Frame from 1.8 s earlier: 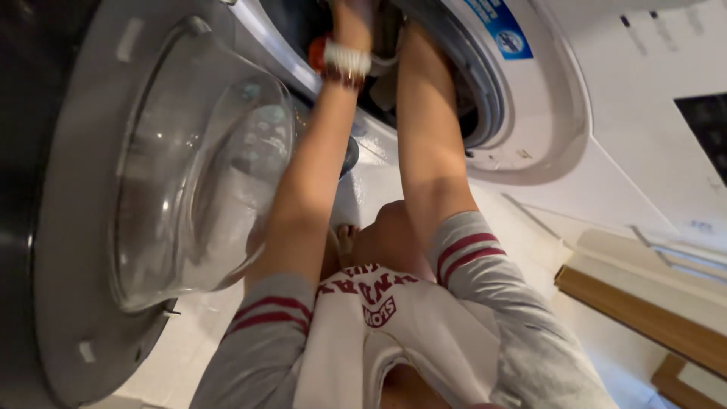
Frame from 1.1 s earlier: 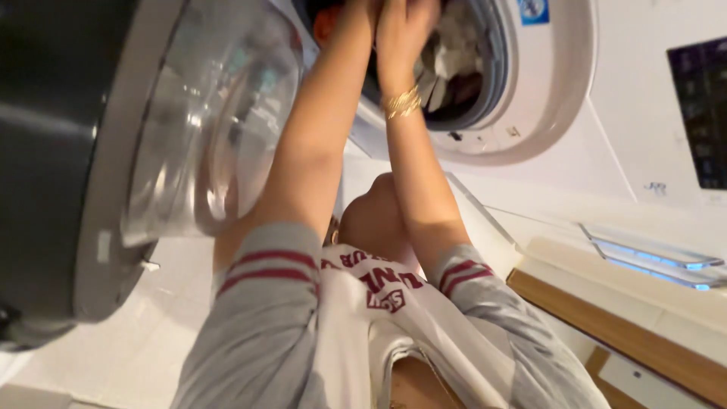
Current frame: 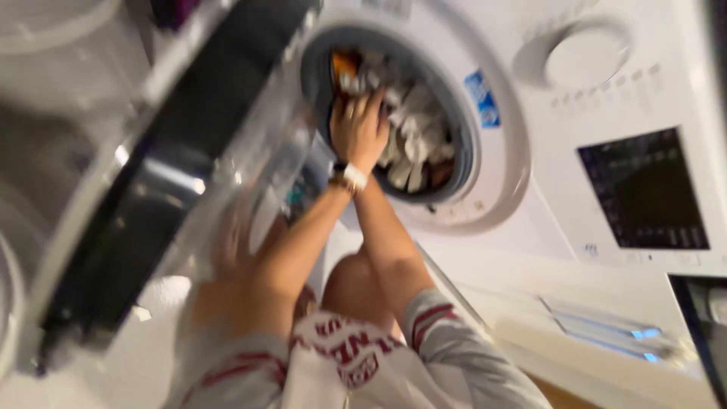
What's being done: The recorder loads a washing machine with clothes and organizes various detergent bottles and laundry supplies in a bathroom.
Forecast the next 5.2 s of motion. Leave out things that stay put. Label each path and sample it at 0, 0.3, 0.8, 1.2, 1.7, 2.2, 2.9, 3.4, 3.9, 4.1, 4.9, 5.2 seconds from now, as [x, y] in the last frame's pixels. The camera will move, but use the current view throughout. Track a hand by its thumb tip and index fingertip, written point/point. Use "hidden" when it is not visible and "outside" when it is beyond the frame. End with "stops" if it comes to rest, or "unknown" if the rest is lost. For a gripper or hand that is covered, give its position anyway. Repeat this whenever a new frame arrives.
bundle of mostly white clothes: [407, 131] [407, 140] [404, 119] [350, 109] [358, 132] [355, 154] [364, 140] [280, 186] stops
white cabinet door with chrome handle: [523, 298] [523, 298] [523, 298] [523, 298] [523, 298] [523, 298] [523, 298] [523, 298] [523, 298] [523, 298] [523, 298] [487, 335]
left hand: [383, 122]/[379, 93] [379, 140]/[381, 110] [417, 151]/[406, 101] [412, 126]/[410, 97] [376, 165]/[373, 140] [384, 170]/[382, 153] [378, 186]/[366, 161] [330, 189]/[311, 160] [358, 308]/[345, 290] [409, 356]/[418, 343] [484, 367]/[519, 357] [479, 355]/[502, 341]
right hand: [341, 105]/[364, 93] [335, 89]/[356, 78] [337, 133]/[353, 108] [364, 149]/[379, 147] [400, 143]/[382, 139] [378, 201]/[383, 189] [392, 158]/[396, 163] [343, 181]/[353, 172] [339, 340]/[348, 303] [431, 370]/[439, 345] [497, 320]/[508, 320] [491, 326]/[492, 321]

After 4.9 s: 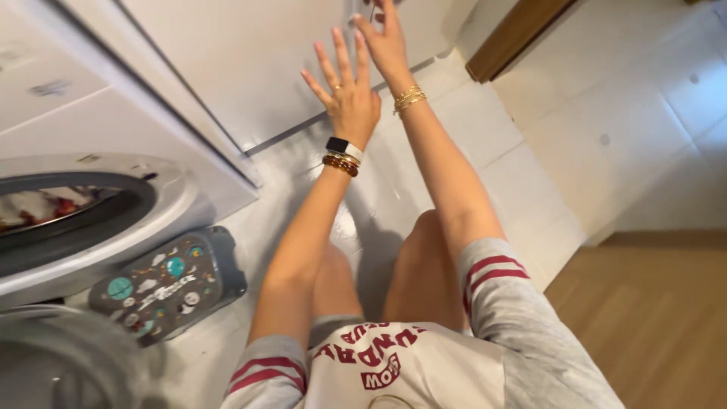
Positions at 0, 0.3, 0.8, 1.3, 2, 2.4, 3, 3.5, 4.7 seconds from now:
white cabinet door with chrome handle: [250, 62] [262, 81] [253, 165] [198, 292] [177, 288] stops
blue laundry product bottle: hidden hidden [244, 101] [244, 101] [244, 101] [245, 91] [280, 174] [333, 209] [343, 241]
gold bottle cap: hidden hidden [233, 90] [233, 90] [233, 90] [229, 85] [263, 167] [311, 210] [347, 242]
left hand: [373, 91]/[357, 35] [361, 86]/[337, 45] [336, 204]/[318, 198] [263, 326]/[247, 311] [289, 244]/[266, 261] [279, 232]/[245, 229] [280, 203]/[231, 196] [338, 237]/[314, 221] [360, 275]/[333, 260]
right hand: [359, 17]/outside [342, 40]/[345, 30] [368, 143]/[360, 144] [251, 298]/[234, 291] [240, 163]/[230, 150] [227, 108]/[222, 75] [246, 201]/[243, 167] [297, 244]/[287, 223] [375, 259]/[367, 258]

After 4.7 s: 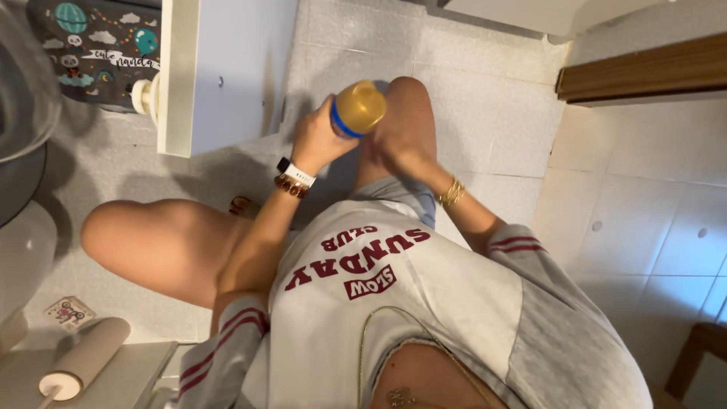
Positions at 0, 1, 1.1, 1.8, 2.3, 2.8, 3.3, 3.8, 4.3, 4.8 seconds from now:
blue laundry product bottle: [345, 123] [362, 136] [376, 139] [400, 147] [397, 153] [397, 167] [394, 157] [386, 152] [382, 152] [382, 157]
gold bottle cap: [361, 106] [390, 122] [407, 129] [434, 142] [430, 146] [430, 159] [424, 151] [437, 143] [432, 143] [426, 145]
left hand: [360, 134]/[344, 101] [389, 150]/[377, 119] [398, 150]/[390, 120] [423, 160]/[411, 144] [415, 161]/[410, 147] [413, 191]/[409, 184] [417, 167]/[407, 150] [382, 188]/[370, 180] [377, 193]/[366, 186] [385, 180]/[383, 151]
right hand: [381, 134]/[371, 132] [455, 134]/[465, 121] [444, 143]/[465, 125] [434, 153]/[443, 139] [430, 159]/[436, 139] [435, 173]/[432, 148] [418, 173]/[434, 140] [430, 160]/[441, 136] [426, 158]/[437, 133] [421, 162]/[428, 140]

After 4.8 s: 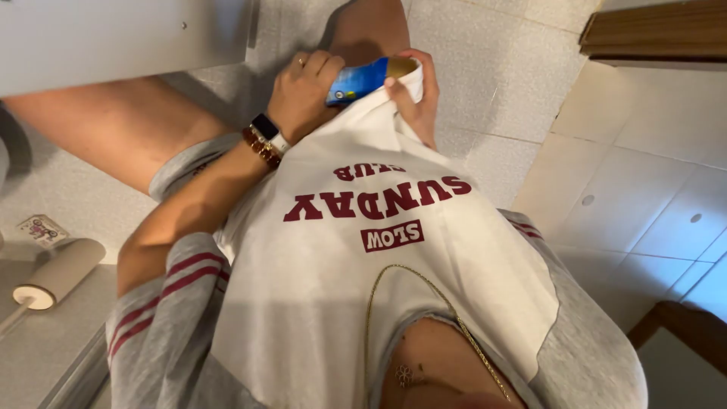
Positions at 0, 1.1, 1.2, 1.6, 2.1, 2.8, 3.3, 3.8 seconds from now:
blue laundry product bottle: [354, 83] [362, 121] [353, 113] [321, 70] [306, 103] [148, 87] outside outside
gold bottle cap: [401, 68] [383, 119] [373, 107] [354, 64] [318, 108] [97, 1] hidden hidden
left hand: [345, 103]/[344, 62] [380, 139]/[389, 124] [368, 135]/[378, 119] [336, 90]/[324, 44] [329, 134]/[326, 72] [184, 148]/[186, 94] outside outside
right hand: [387, 83]/[400, 57] [382, 137]/[370, 98] [378, 139]/[369, 78] [356, 94]/[375, 45] [334, 141]/[305, 63] [152, 39]/outside outside outside

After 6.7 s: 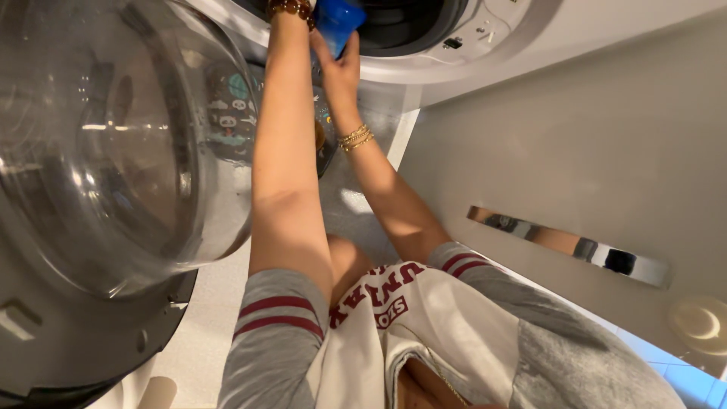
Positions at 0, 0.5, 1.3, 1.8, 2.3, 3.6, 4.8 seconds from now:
blue laundry product bottle: [337, 23] [338, 80] [338, 147] [272, 207] [320, 304] [396, 251] [385, 96]
gold bottle cap: [319, 136] [300, 126] [270, 110] [233, 169] [284, 364] [404, 242] [399, 77]
right hand: [315, 33]/[329, 27] [315, 93]/[341, 73] [320, 160]/[350, 142] [266, 232]/[275, 200] [304, 328]/[297, 277] [393, 256]/[384, 237] [377, 98]/[393, 87]

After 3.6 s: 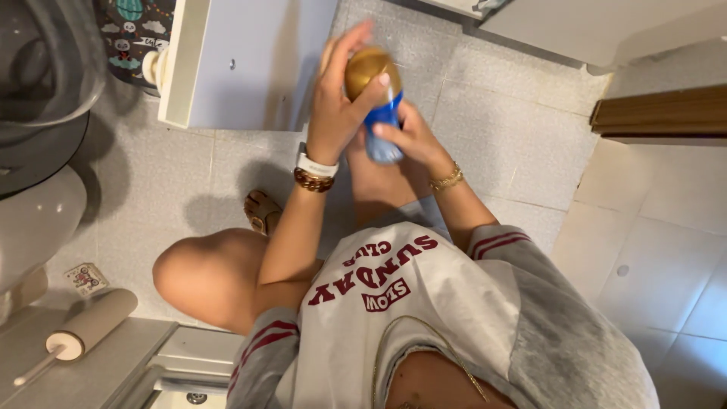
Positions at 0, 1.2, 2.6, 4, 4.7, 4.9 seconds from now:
white cabinet door with chrome handle: [248, 62] [248, 62] outside hidden hidden hidden
blue laundry product bottle: [383, 125] outside hidden hidden hidden hidden
gold bottle cap: [371, 75] outside hidden hidden hidden hidden
left hand: [388, 86]/[380, 53] [389, 29]/outside outside outside unknown
right hand: [377, 127]/[371, 110] outside outside [313, 8]/outside unknown

